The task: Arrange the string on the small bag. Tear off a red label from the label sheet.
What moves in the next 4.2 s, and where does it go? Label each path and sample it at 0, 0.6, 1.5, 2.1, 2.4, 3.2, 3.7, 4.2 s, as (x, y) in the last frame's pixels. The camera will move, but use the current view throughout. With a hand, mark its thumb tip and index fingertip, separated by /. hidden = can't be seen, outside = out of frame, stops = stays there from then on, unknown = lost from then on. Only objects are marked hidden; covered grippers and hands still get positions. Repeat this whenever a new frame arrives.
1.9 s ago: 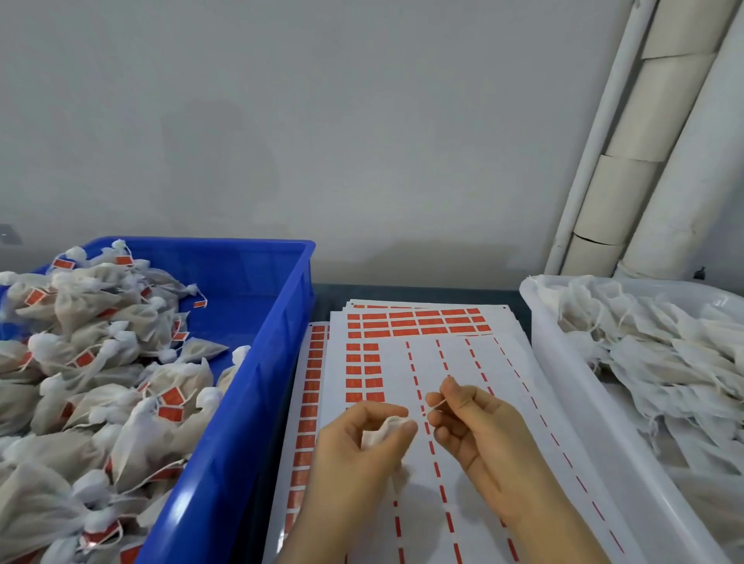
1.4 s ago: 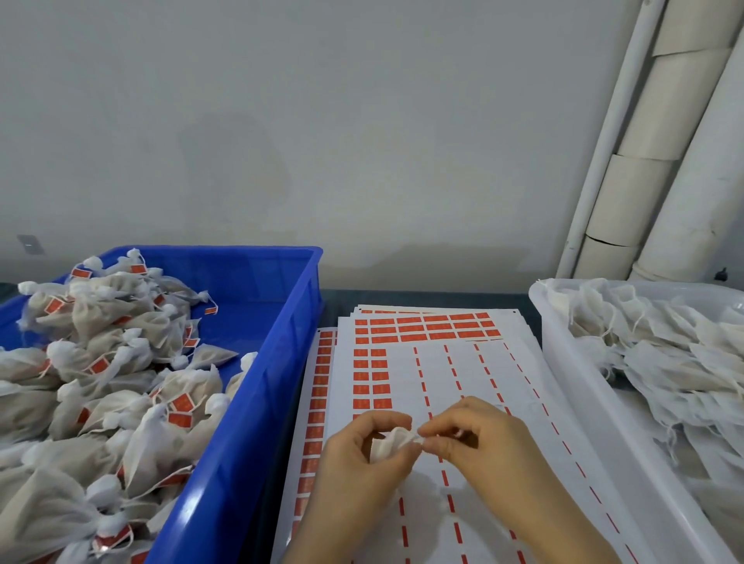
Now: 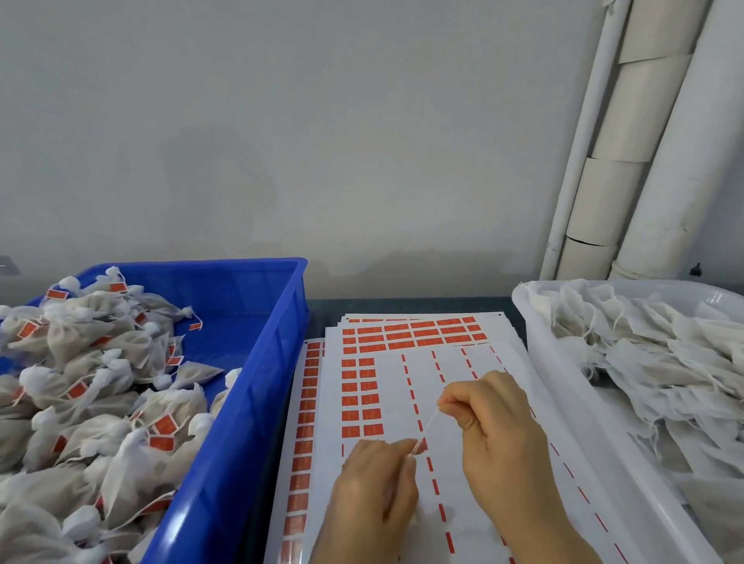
small white drawstring bag: hidden (420, 521) (417, 532) (310, 509) (276, 501) hidden hidden hidden
white sheet of red labels: (459, 463) (459, 463) (459, 463) (459, 463) (459, 463) (454, 440) stops
red label: (363, 430) (363, 430) (363, 430) (363, 430) (363, 430) (376, 401) stops
left hand: (415, 432)/(424, 407) (441, 465)/(443, 452) (418, 463)/(457, 465) (332, 413)/(317, 419) (351, 416)/(329, 427) (346, 388)/(365, 396) (357, 395)/(366, 407) (358, 394)/(367, 404)
right hand: (447, 391)/(444, 401) (439, 392)/(438, 394) (452, 395)/(436, 397) (422, 414)/(429, 381) (408, 416)/(410, 379) (348, 409)/(364, 381) (362, 410)/(374, 397) (361, 410)/(377, 397)

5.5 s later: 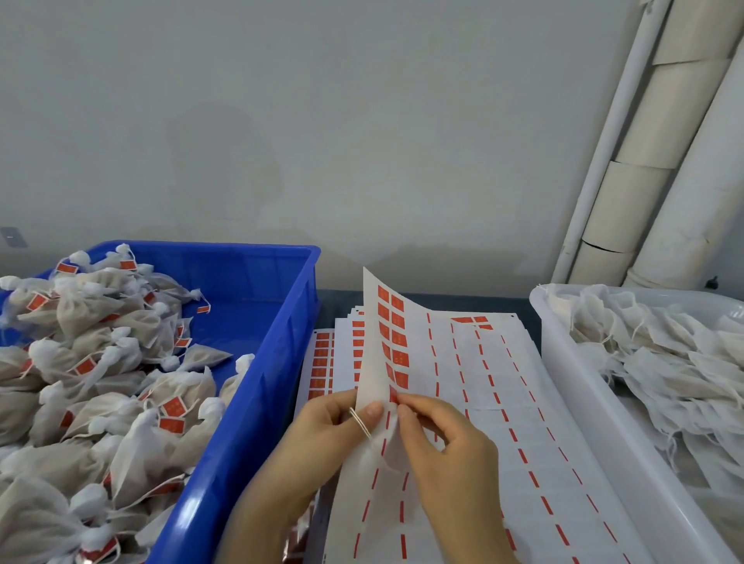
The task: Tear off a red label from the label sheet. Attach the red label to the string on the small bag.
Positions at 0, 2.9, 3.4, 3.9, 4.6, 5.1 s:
small white drawstring bag: hidden (382, 501) (382, 502) (407, 473) (395, 495) hidden
white sheet of red labels: (474, 447) (469, 465) stops
red label: (395, 398) (487, 395) (435, 402) (384, 458) (296, 554) (279, 536)
left hand: (380, 405)/(390, 402) (383, 368)/(405, 407) (396, 391)/(398, 440) (360, 363)/(390, 361) (383, 353)/(420, 334) (405, 386)/(442, 460)
right hand: (391, 414)/(395, 388) (487, 414)/(425, 395) (460, 404)/(430, 401) unknown

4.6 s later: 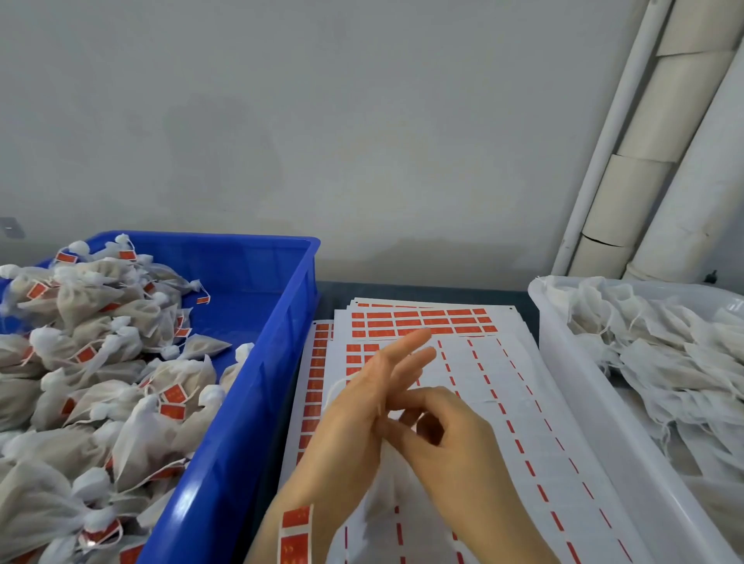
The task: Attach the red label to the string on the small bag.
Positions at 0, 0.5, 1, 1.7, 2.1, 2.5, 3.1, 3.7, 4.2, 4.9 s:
small white drawstring bag: (393, 479) hidden hidden (433, 458) (419, 411) (415, 409) (412, 443) (429, 464) (428, 467) (438, 483)
red label: (295, 535) (278, 517) (287, 519) (277, 516) (326, 525) (311, 510) (317, 515) (323, 532) (357, 535) (343, 536)
left hand: (382, 340)/(419, 322) (403, 374)/(440, 445) (400, 391)/(403, 420) (430, 418)/(444, 442) (400, 385)/(400, 400) (412, 389)/(411, 396) (431, 390)/(437, 386) (430, 413)/(443, 421) (433, 392)/(436, 386) (457, 407)/(477, 428)
right hand: (376, 406)/(383, 393) (426, 381)/(425, 381) (429, 409)/(441, 423) (429, 398)/(422, 404) (410, 418)/(414, 417) (411, 406)/(408, 410) (437, 396)/(429, 398) (444, 388)/(433, 379) (433, 396)/(424, 402) (475, 386)/(455, 396)

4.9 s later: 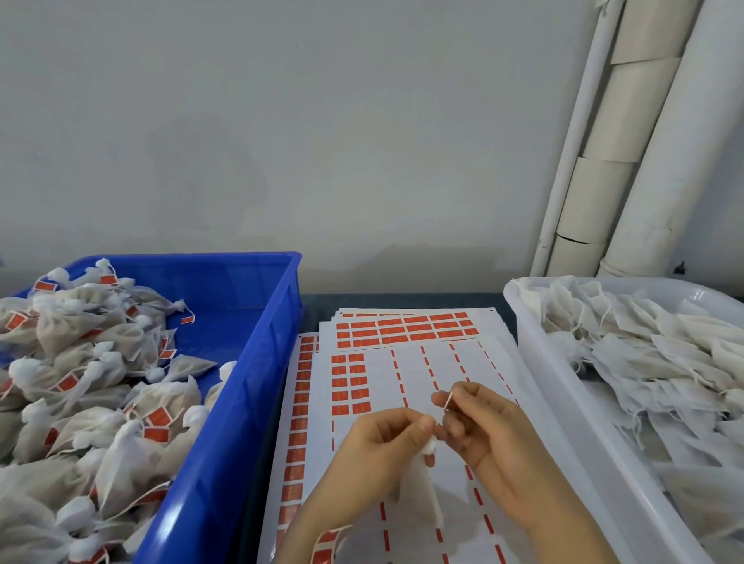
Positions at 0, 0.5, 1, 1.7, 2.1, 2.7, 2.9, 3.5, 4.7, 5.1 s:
small white drawstring bag: (418, 486) (410, 494) (399, 518) (401, 522) (399, 511) (397, 496) (399, 496) (407, 501) (407, 508) (404, 496)
red label: (327, 545) (326, 548) (311, 546) (307, 545) (338, 501) (394, 423) (431, 389) (408, 400) (407, 405) (415, 393)
left hand: (432, 412)/(453, 430) (443, 423)/(464, 480) (444, 432)/(469, 460) (418, 402)/(431, 411) unknown
right hand: (452, 390)/(433, 400) (475, 382)/(469, 386) (470, 380)/(466, 396) (419, 386)/(411, 380) unknown

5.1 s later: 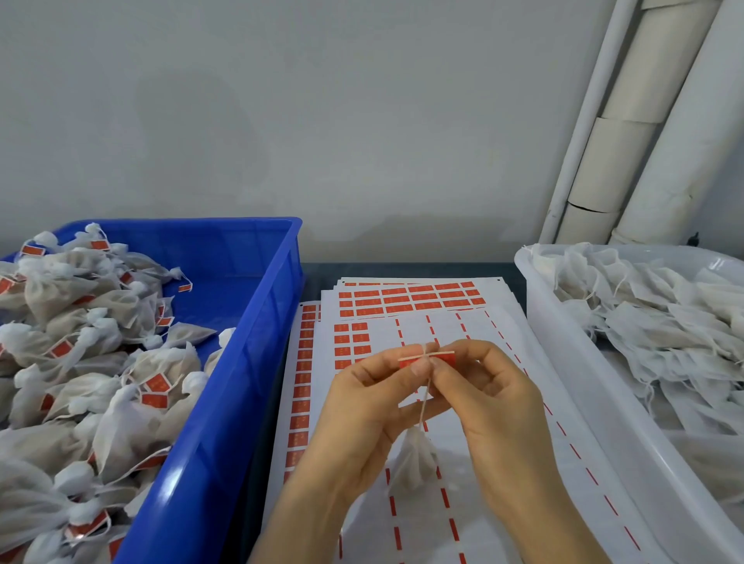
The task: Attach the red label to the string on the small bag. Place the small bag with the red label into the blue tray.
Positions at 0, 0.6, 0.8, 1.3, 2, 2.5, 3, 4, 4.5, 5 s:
small white drawstring bag: (414, 463) (407, 459) (406, 461) (406, 463) (407, 461) (409, 463) (407, 463) (427, 446) (443, 460) outside
red label: (425, 359) (415, 367) (417, 370) (424, 374) (436, 362) (432, 363) (429, 366) (489, 350) (506, 344) (352, 366)
left hand: (429, 371)/(441, 351) (419, 375)/(415, 330) (421, 374)/(410, 323) (435, 389)/(417, 315) (426, 377)/(433, 361) (427, 374)/(435, 358) (424, 364)/(437, 363) (450, 395)/(453, 406) (476, 406)/(489, 403) (261, 458)/(325, 394)
right hand: (429, 355)/(436, 347) (425, 366)/(426, 363) (427, 366)/(426, 363) (426, 373)/(425, 362) (439, 368)/(446, 359) (445, 364)/(449, 356) (433, 358)/(439, 347) (473, 340)/(480, 341) (488, 334)/(494, 327) (471, 336)/(447, 332)

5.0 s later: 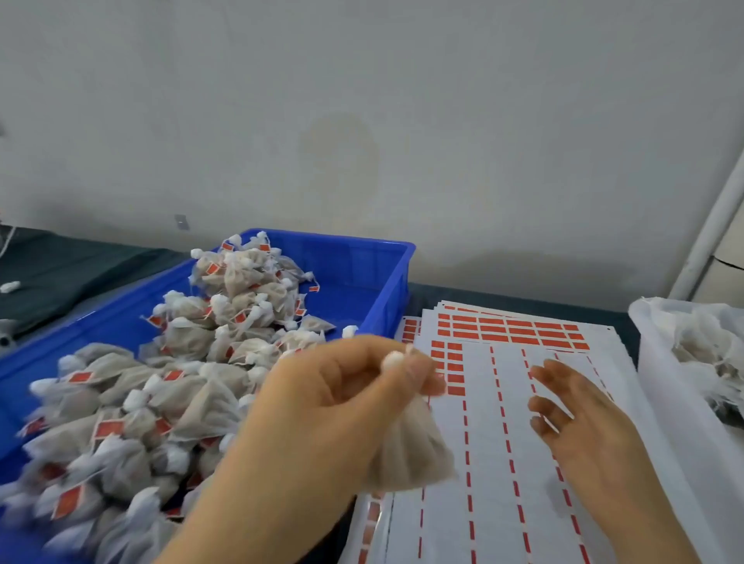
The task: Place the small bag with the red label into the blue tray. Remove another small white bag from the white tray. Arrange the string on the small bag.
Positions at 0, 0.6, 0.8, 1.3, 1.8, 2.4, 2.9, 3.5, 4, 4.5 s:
small white drawstring bag: (407, 442) (289, 384) stops
red label: (448, 375) (297, 362) stops
small white drawstring bag: hidden hidden hidden hidden (701, 342) (675, 317) (668, 306) (482, 396) (472, 423) (472, 431)
left hand: (443, 369)/(462, 358) (298, 350)/(287, 327) (326, 305)/(330, 293) (525, 434)/(530, 439) (479, 424)/(496, 435) (474, 420)/(491, 428) (473, 413)/(488, 422) (463, 373)/(454, 363) (493, 418)/(481, 383) (479, 401)/(479, 393)
right hand: (565, 370)/(542, 362) (555, 382)/(538, 374) (559, 382)/(542, 375) outside (710, 368)/(719, 368) (661, 320)/(658, 325) (711, 267)/(697, 275) (507, 364)/(507, 374) (487, 397)/(471, 386) (490, 402)/(489, 394)

